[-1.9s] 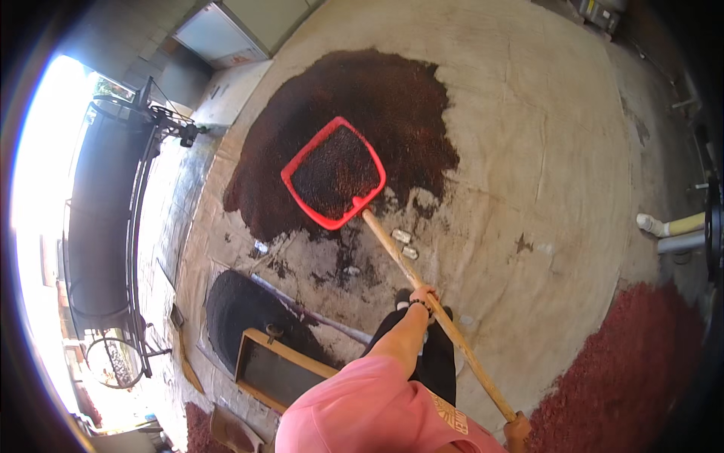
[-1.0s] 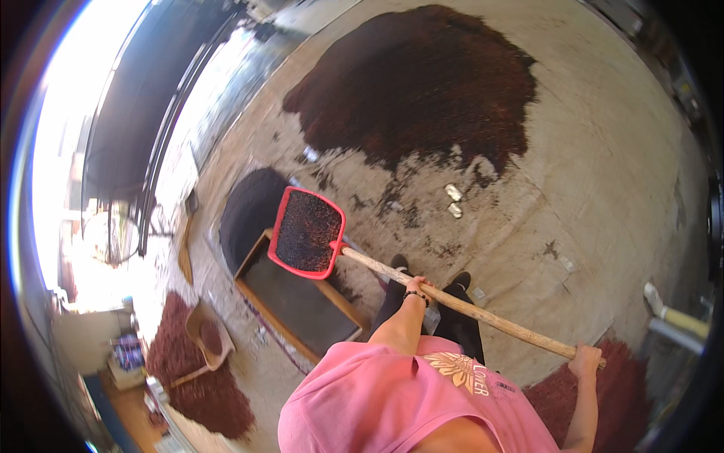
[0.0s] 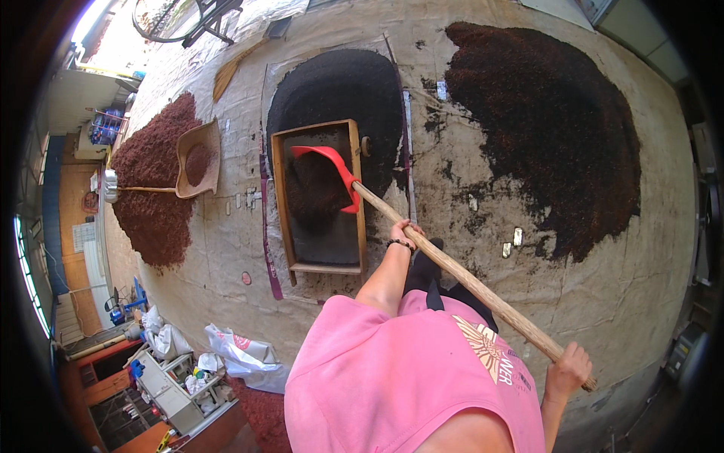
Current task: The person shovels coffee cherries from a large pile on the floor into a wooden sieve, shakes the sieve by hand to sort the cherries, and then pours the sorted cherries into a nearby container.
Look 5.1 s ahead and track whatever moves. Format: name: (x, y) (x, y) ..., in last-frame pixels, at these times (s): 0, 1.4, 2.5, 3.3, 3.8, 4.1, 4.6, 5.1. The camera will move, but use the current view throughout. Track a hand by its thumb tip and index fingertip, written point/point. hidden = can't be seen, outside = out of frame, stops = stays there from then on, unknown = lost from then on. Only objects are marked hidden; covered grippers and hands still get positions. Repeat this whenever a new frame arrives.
red shovel with long wooden handle: (328, 181) (317, 62) outside outside outside (450, 2) (413, 15) (434, 24)
left hand: (407, 220)/(407, 225) (443, 151)/(448, 152) (452, 20)/(452, 25) outside outside outside outside outside
right hand: (571, 355)/(571, 353) (578, 304)/(579, 297) (522, 147)/(533, 156) (381, 6)/(384, 8) outside outside outside outside

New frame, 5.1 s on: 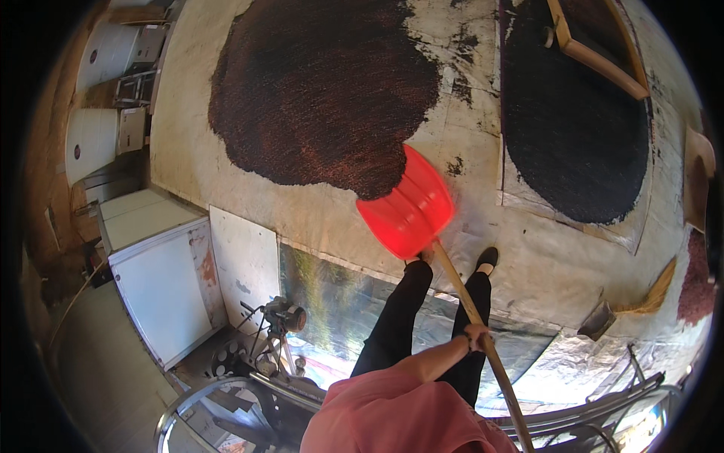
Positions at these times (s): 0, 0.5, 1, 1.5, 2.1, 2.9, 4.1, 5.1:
red shovel with long wooden handle: (409, 207) (357, 155) (356, 143) (359, 149) (330, 134) (311, 63) outside hidden
left hand: (488, 323)/(487, 327) (440, 248)/(441, 250) (427, 223)/(431, 227) (449, 231)/(447, 234) (442, 218)/(438, 222) (434, 192)/(435, 199) (551, 87)/(547, 86) (582, 79)/(569, 73)
right hand: (521, 448)/(525, 447) (514, 394)/(516, 392) (527, 408)/(532, 408) (547, 391)/(553, 386) (561, 372)/(567, 365) (540, 377)/(544, 373) (481, 332)/(491, 333) (483, 335)/(481, 330)

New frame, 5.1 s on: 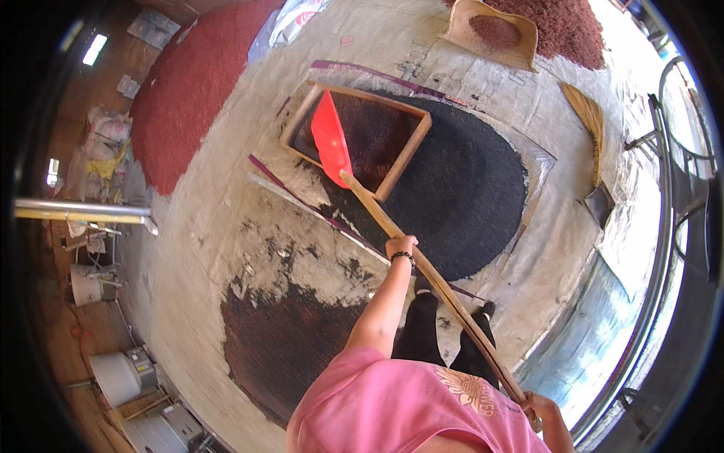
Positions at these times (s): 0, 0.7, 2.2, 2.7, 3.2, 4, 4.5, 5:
red shovel with long wooden handle: (331, 142) (365, 300) (364, 346) (354, 360) (352, 350) (344, 362) (306, 386) (290, 342)
left hand: (412, 242)/(405, 246) (485, 302)/(484, 303) (447, 307)/(449, 307) (450, 320)/(455, 320) (420, 328)/(424, 329) (421, 322)/(423, 324) (398, 342)/(402, 343) (408, 322)/(412, 323)
right hand: (517, 413)/(517, 408) (634, 329)/(634, 327) (583, 263)/(582, 261) (566, 283)/(563, 280) (594, 296)/(592, 289) (582, 229)/(579, 228) (564, 258)/(562, 256) (591, 297)/(589, 295)

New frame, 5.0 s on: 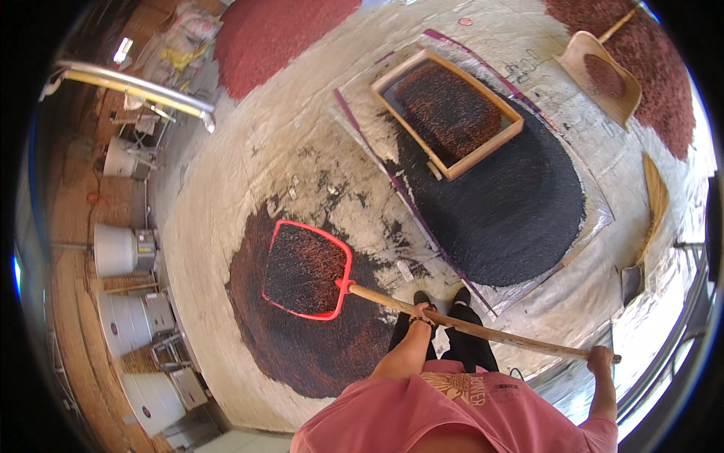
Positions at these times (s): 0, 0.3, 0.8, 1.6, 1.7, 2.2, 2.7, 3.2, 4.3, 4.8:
red shovel with long wooden handle: (309, 272) (345, 209) (403, 130) (410, 102) (409, 96) (388, 106) (304, 197) (250, 256) (225, 231) (228, 187)
left hand: (425, 303)/(428, 306) (451, 283)/(451, 287) (446, 240)/(445, 242) (442, 219)/(434, 220) (438, 213)/(429, 214) (442, 233)/(433, 230) (411, 252)/(412, 256) (341, 250)/(343, 250) (283, 183)/(287, 181) (266, 142)/(268, 139)
right hand: (592, 361)/(591, 358) (573, 406)/(573, 404) (476, 437)/(479, 435) (459, 421)/(468, 417) (459, 420)/(469, 416) (466, 432)/(471, 427) (565, 384)/(566, 384) (490, 173)/(479, 162) (259, 44)/(255, 48) (210, 39)/(206, 43)

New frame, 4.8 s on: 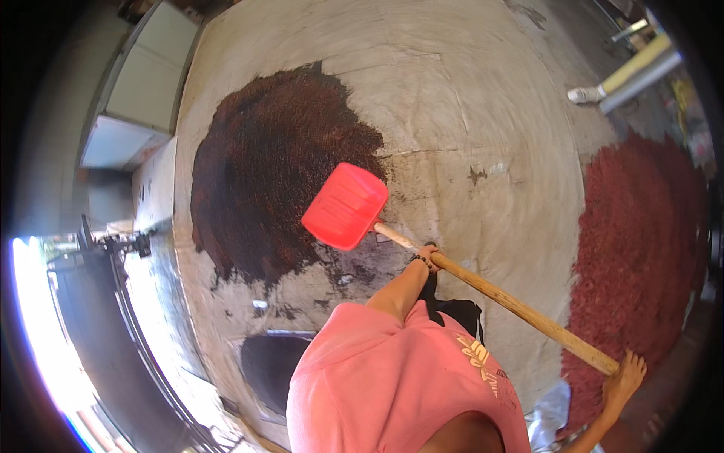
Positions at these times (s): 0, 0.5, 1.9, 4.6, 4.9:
red shovel with long wooden handle: (346, 207) (411, 208) (318, 269) (295, 202) (295, 202)
left hand: (435, 248)/(438, 252) (498, 231)/(495, 235) (446, 360)/(445, 361) unknown
right hand: (619, 366)/(627, 350) (661, 305)/(666, 297) (479, 265)/(478, 268) unknown

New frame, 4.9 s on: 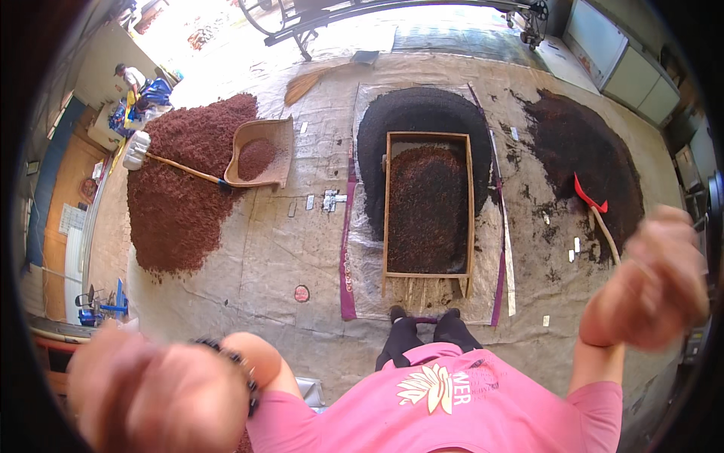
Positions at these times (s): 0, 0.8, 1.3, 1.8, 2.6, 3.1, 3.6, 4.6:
rectangular wooden sieve: (428, 206) (428, 206) (428, 206) (428, 206) (430, 212) (430, 210) (434, 189) (438, 201)
left hand: (160, 324)/(149, 324) (376, 360)/(368, 363) (347, 382)/(348, 384) (367, 376)/(371, 379) (388, 292)/(384, 287) (383, 298)/(381, 299) (382, 249)/(380, 254) (373, 257)/(379, 265)
right hand: (602, 250)/(614, 259) (483, 375)/(481, 374) (476, 412)/(474, 412) (487, 426)/(482, 431) (473, 296)/(476, 292) (469, 293)/(469, 293) (475, 248)/(476, 253) (485, 258)/(479, 264)

